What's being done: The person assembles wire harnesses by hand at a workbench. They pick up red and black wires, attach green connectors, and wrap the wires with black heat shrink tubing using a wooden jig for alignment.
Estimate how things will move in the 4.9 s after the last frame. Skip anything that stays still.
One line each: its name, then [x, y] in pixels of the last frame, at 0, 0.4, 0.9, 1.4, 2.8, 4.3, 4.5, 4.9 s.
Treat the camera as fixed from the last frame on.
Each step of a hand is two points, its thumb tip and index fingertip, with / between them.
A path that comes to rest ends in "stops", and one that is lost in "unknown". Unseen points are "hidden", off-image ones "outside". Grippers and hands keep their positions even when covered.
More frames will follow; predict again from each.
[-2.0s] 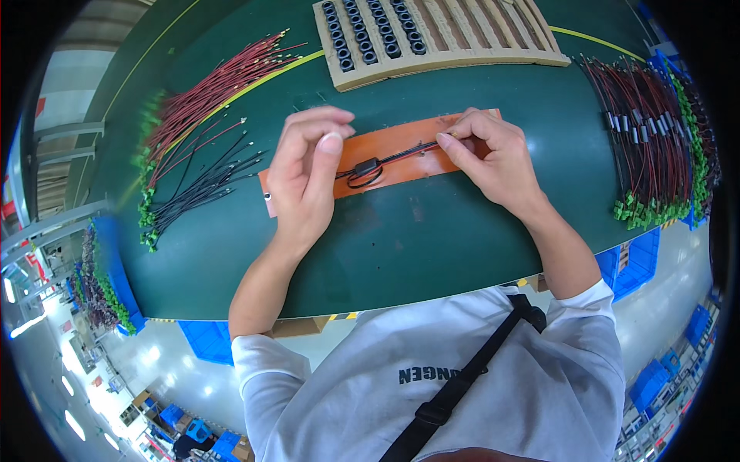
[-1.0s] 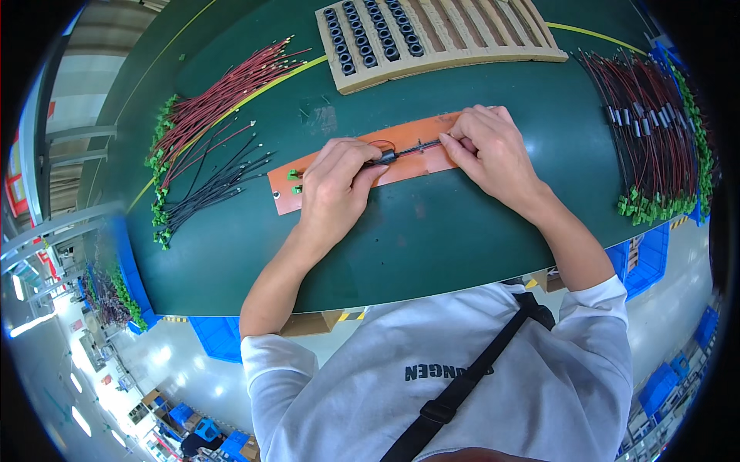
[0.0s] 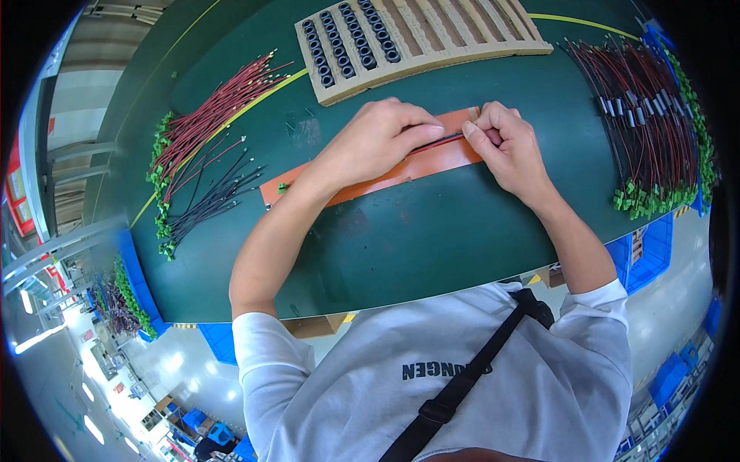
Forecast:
red and black wire harness with ferrite core and green connectors: [400, 151] [405, 146] [408, 144] [404, 152] [380, 156] stops
left hand: [435, 138]/[433, 132] [450, 137]/[447, 142] [451, 128]/[450, 138] [444, 139]/[439, 147] [398, 171]/[390, 145] [398, 180]/[391, 152] [397, 180]/[391, 149] [391, 177]/[394, 142]
right hand: [468, 128]/[483, 138] [462, 126]/[473, 130] [456, 126]/[465, 127] [457, 127]/[467, 130] [428, 104]/[410, 113] [441, 99]/[427, 117] stops

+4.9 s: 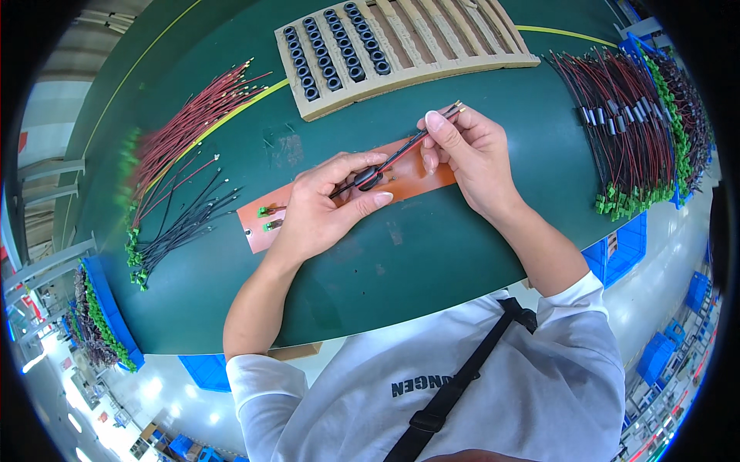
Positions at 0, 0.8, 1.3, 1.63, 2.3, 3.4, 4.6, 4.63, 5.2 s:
left hand: [378, 196]/[380, 159] [372, 179]/[378, 155] [373, 181]/[378, 146] [369, 179]/[374, 139] [374, 187]/[376, 153] [378, 192]/[381, 159] [377, 189]/[385, 156] [377, 190]/[385, 156] [367, 178]/[371, 157]
right hand: [432, 116]/[421, 129] [434, 116]/[426, 131] [434, 118]/[428, 131] [438, 115]/[429, 133] [423, 123]/[417, 137] [444, 109]/[429, 122] [418, 137]/[402, 149] [420, 135]/[403, 148] [443, 117]/[420, 130]

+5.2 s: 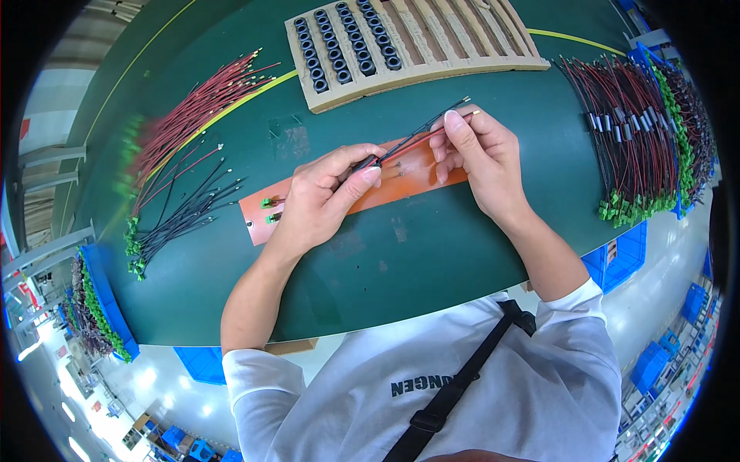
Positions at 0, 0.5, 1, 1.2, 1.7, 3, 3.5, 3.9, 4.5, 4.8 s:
red and black wire harness with ferrite core and green connectors: [367, 165] [374, 173] [366, 170] [369, 171] [376, 174] [379, 149] [365, 131] [391, 159] [354, 185] [377, 155]
left hand: [374, 173]/[378, 152] [375, 177]/[392, 158] [368, 178]/[382, 157] [370, 180]/[385, 159] [381, 182]/[379, 136] [286, 216]/[266, 183] [289, 216]/[256, 185] [288, 212]/[258, 186] [315, 226]/[301, 183] [372, 203]/[392, 208]
right hand: [453, 115]/[429, 127] [459, 114]/[436, 139] [481, 95]/[451, 101] [450, 113]/[424, 110] [409, 184]/[394, 151] [391, 158]/[386, 136] [382, 145]/[377, 124] [393, 164]/[387, 143] [370, 180]/[331, 170] [394, 172]/[369, 108]

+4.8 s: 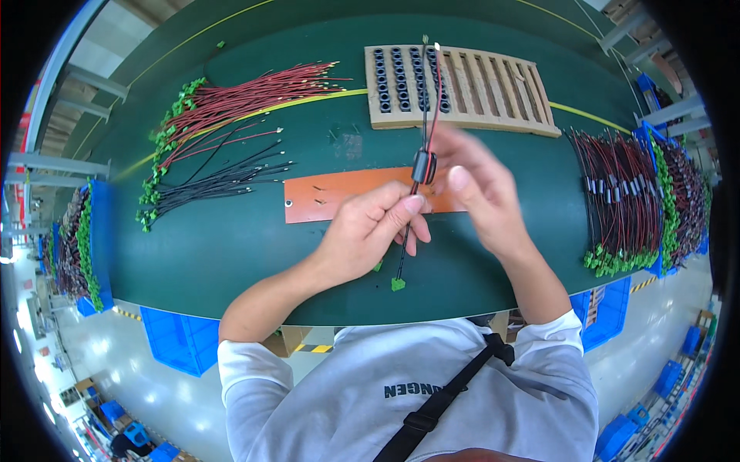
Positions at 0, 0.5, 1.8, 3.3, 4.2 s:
red and black wire harness with ferrite core and green connectors: [424, 167] [432, 205] [422, 217] [413, 226] [411, 225]
left hand: [414, 201]/[424, 213] [429, 234]/[436, 244] [399, 184]/[408, 185] [378, 160]/[395, 156] [386, 168]/[394, 180]
right hand: [444, 174]/[431, 131] [427, 203]/[417, 197] [417, 226]/[407, 211] [413, 210]/[400, 229] [410, 208]/[400, 231]

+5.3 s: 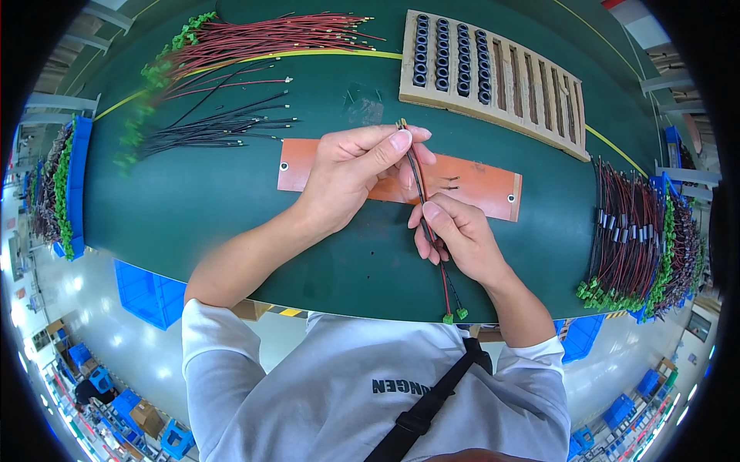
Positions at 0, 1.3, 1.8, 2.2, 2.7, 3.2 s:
red and black wire harness with ferrite core and green connectors: [429, 222] [435, 199] [437, 203] [429, 195] [442, 207] [443, 220]
left hand: [399, 133]/[424, 136] [437, 218]/[449, 192] [433, 199]/[455, 194] [425, 179]/[443, 201] [434, 201]/[455, 199] [437, 227]/[451, 210]
right hand: [427, 205]/[414, 229] [495, 172]/[466, 169] [508, 173]/[485, 172] [507, 178]/[489, 183] [517, 169]/[499, 153] [495, 165]/[473, 167]

